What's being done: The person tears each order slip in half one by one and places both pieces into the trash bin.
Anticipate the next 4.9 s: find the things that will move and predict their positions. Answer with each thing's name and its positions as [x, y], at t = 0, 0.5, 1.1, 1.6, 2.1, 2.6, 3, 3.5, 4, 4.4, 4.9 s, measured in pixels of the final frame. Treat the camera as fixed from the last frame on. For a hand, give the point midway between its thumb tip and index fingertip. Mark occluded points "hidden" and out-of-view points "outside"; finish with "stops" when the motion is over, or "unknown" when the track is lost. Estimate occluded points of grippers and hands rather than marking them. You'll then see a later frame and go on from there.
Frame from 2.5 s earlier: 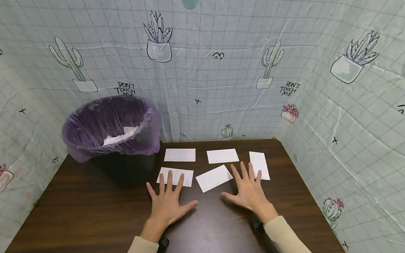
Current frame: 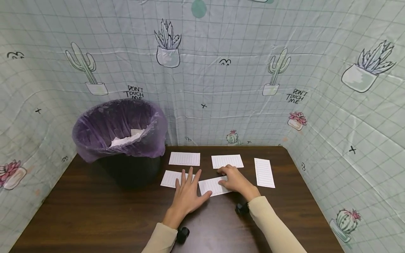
white order slip: [214, 186] [216, 188] [215, 192] [211, 194] [207, 193] [203, 196] [203, 196] [202, 198] [201, 200] stops
left hand: [208, 180] [210, 179] [206, 178] [204, 178] [201, 181] [202, 186] stops
right hand: [220, 177] [220, 182] [219, 183] [216, 185] [208, 184] [205, 185] [205, 186] stops

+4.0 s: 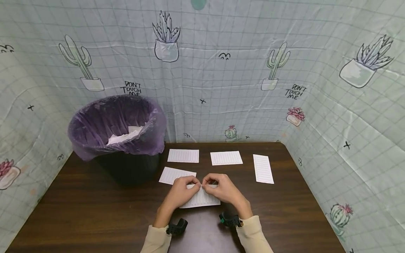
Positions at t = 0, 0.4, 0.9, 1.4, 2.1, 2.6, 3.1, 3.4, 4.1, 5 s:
white order slip: [201, 197] [201, 198] [199, 197] [197, 192] [199, 189] stops
left hand: [202, 184] [202, 185] [200, 182] [198, 180] [193, 179] stops
right hand: [205, 185] [205, 186] [204, 185] [205, 180] [211, 178] stops

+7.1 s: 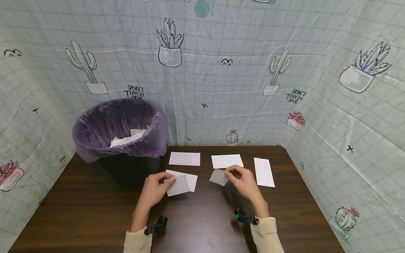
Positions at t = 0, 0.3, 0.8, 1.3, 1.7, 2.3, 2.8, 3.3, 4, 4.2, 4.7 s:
white order slip: [178, 186] [175, 187] [163, 186] [152, 184] [144, 181] [125, 156] [109, 137] [92, 132] [92, 131] [94, 133] [97, 134]
torn half of a white order slip: [219, 177] [219, 177] [219, 172] [208, 165] [201, 155] [178, 144] [155, 131] [145, 123] [139, 118] [139, 118] [134, 119]
left hand: [178, 178] [176, 178] [166, 177] [155, 175] [148, 172] [128, 148] [106, 127] [88, 120] [90, 121] [93, 122] [98, 124]
right hand: [226, 172] [226, 170] [225, 164] [212, 156] [205, 147] [183, 135] [162, 123] [153, 114] [147, 110] [147, 110] [143, 112]

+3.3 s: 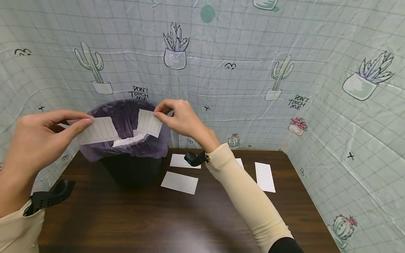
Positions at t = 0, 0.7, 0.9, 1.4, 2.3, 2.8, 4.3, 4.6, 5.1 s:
white order slip: [98, 131] [97, 129] [99, 131] [102, 132] [121, 142] hidden hidden hidden hidden
torn half of a white order slip: [149, 123] [143, 119] [143, 119] [139, 119] [142, 123] [142, 121] hidden hidden hidden
left hand: [94, 119] [96, 119] [98, 121] [103, 123] [106, 123] [111, 124] [153, 161] [166, 169] [171, 174]
right hand: [158, 115] [152, 111] [151, 111] [147, 113] [150, 116] [150, 116] [187, 145] [189, 162] [188, 175]

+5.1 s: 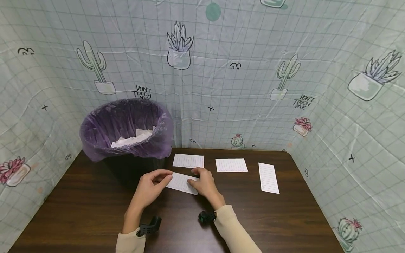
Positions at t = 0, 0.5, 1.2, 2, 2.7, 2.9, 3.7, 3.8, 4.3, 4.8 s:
white order slip: [182, 183] [183, 187] [195, 199] [200, 202] [200, 203] [199, 204] [195, 205] [194, 204] [196, 204] [194, 199]
left hand: [174, 174] [174, 175] [191, 184] [200, 190] [201, 192] [200, 192] [197, 192] [196, 191] [196, 191] [194, 189]
right hand: [191, 175] [192, 181] [202, 189] [203, 191] [202, 192] [202, 193] [200, 193] [199, 192] [201, 193] [203, 188]

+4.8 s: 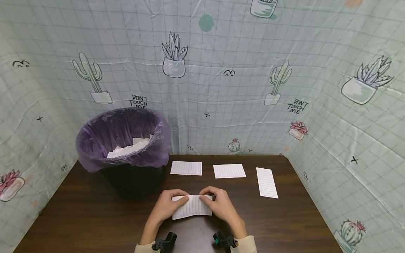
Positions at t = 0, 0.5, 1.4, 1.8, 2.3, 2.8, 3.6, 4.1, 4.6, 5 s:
white order slip: [192, 206] [192, 207] [192, 204] [192, 203] [188, 203] [189, 200] [185, 199] [179, 199] stops
left hand: [192, 195] [188, 196] [187, 195] [187, 195] [187, 194] [184, 193] [181, 191] stops
right hand: [202, 195] [204, 196] [205, 195] [206, 193] [204, 194] [208, 192] [210, 191] [211, 191] [214, 189] [212, 187]

